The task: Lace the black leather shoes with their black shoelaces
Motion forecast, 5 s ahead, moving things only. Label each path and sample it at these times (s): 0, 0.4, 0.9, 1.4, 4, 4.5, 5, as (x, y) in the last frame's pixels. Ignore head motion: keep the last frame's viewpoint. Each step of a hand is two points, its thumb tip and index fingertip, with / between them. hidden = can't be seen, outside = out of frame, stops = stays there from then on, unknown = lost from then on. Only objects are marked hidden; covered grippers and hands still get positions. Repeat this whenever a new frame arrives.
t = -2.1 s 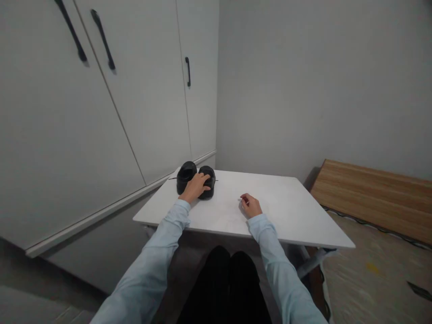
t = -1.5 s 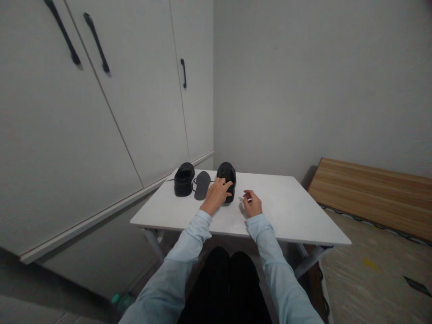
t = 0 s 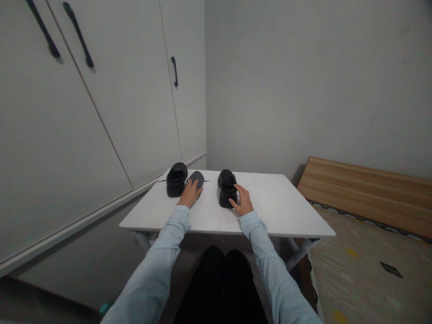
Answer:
gray insole: (196, 182) (196, 183) (199, 179) (210, 172) (225, 207) (230, 211) (224, 201)
left hand: (201, 189)/(198, 180) (200, 193)/(198, 184) (198, 190)/(199, 184) (204, 179)/(207, 169) (223, 181)/(229, 179) (227, 183)/(231, 185) (231, 184)/(231, 186)
right hand: (231, 199)/(234, 185) (230, 199)/(233, 185) (229, 200)/(233, 185) (230, 197)/(232, 185) (225, 183)/(223, 182) (230, 181)/(229, 181) (232, 177)/(230, 177)

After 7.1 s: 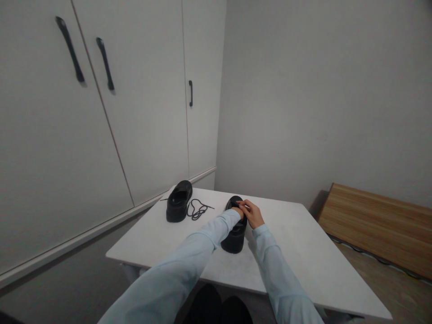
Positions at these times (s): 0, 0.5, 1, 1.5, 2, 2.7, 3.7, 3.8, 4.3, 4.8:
right hand: (240, 206)/(238, 207) (242, 204)/(239, 204) (243, 204)/(240, 204) (243, 204)/(241, 204) (249, 205)/(243, 205) (246, 215)/(242, 206) (242, 216)/(235, 214) (242, 216)/(235, 214) (245, 218)/(234, 212) (245, 219)/(235, 206)

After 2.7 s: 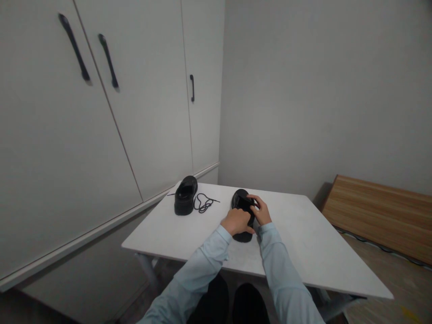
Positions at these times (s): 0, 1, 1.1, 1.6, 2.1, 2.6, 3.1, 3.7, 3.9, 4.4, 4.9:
left hand: (254, 233)/(246, 220) (255, 230)/(247, 222) (255, 220)/(249, 219) (217, 196)/(220, 192) (217, 202)/(217, 202) (222, 199)/(223, 199) (233, 192)/(236, 192) (234, 196)/(237, 196) stops
right hand: (251, 207)/(247, 198) (248, 208)/(240, 206) (248, 208)/(240, 206) (250, 210)/(240, 204) (250, 211)/(240, 198) (250, 210)/(242, 197) (249, 209)/(241, 196) (239, 197)/(238, 195) stops

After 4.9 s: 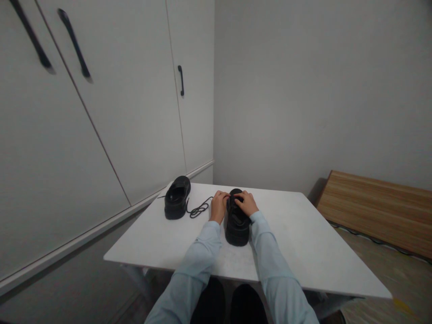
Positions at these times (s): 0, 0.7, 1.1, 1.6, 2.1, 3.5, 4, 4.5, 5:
left hand: (227, 196)/(231, 196) (228, 197)/(232, 195) (228, 197)/(230, 194) (225, 194)/(229, 194) (232, 193)/(235, 194) (242, 196)/(244, 197) stops
right hand: (236, 200)/(234, 196) (238, 199)/(234, 196) (237, 198)/(234, 197) (238, 195)/(235, 196) (239, 194)/(238, 194) (251, 196)/(248, 195) (252, 198)/(251, 194) (251, 200)/(251, 196) (247, 199)/(249, 200)

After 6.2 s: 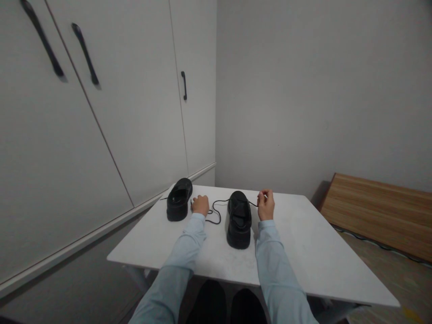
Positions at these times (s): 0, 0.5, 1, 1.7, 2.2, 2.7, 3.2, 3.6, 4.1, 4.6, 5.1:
black shoelace: (215, 211) (219, 213) (219, 214) (216, 212) (216, 212) (217, 212) (217, 212) (224, 218) stops
left hand: (204, 201)/(206, 201) (214, 204)/(215, 201) (220, 194)/(221, 194) (246, 196)/(247, 196) (248, 197)/(249, 197) (249, 196)/(249, 194) (249, 195)/(249, 194) (247, 188)/(245, 188) (243, 187)/(242, 186) (248, 191)/(244, 188) (246, 191)/(243, 188)
right hand: (259, 192)/(260, 194) (249, 194)/(250, 195) (251, 193)/(251, 194) (250, 194)/(252, 193) (250, 194)/(254, 193) (250, 194)/(254, 193) (249, 194)/(253, 192) (241, 204)/(245, 192) (239, 207)/(242, 195) stops

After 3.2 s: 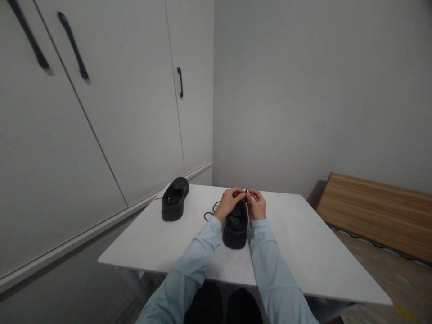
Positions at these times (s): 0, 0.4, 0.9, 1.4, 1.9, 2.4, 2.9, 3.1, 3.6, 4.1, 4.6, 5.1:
black shoelace: (213, 212) (220, 218) (220, 218) (222, 221) (222, 219) (221, 213) (233, 181) (236, 171) (241, 161) (244, 154) (223, 176) (216, 205)
left hand: (245, 194)/(246, 193) (244, 188)/(241, 188) (240, 186)/(238, 185) (245, 191)/(241, 188) (243, 190)/(240, 188) (242, 184)/(240, 184) (247, 159)/(247, 158) (247, 147)/(249, 147) (251, 125)/(252, 125) (253, 110)/(252, 110) (232, 150)/(231, 149) (223, 187)/(224, 186)
right hand: (246, 193)/(250, 192) (238, 203)/(242, 192) (236, 207)/(239, 195) (236, 206)/(238, 196) (236, 206)/(238, 196) (235, 207)/(238, 196) (235, 207)/(239, 196) (236, 207)/(239, 196) (236, 207)/(239, 196) (236, 207)/(239, 196) (237, 206)/(239, 195) (237, 205)/(241, 190)

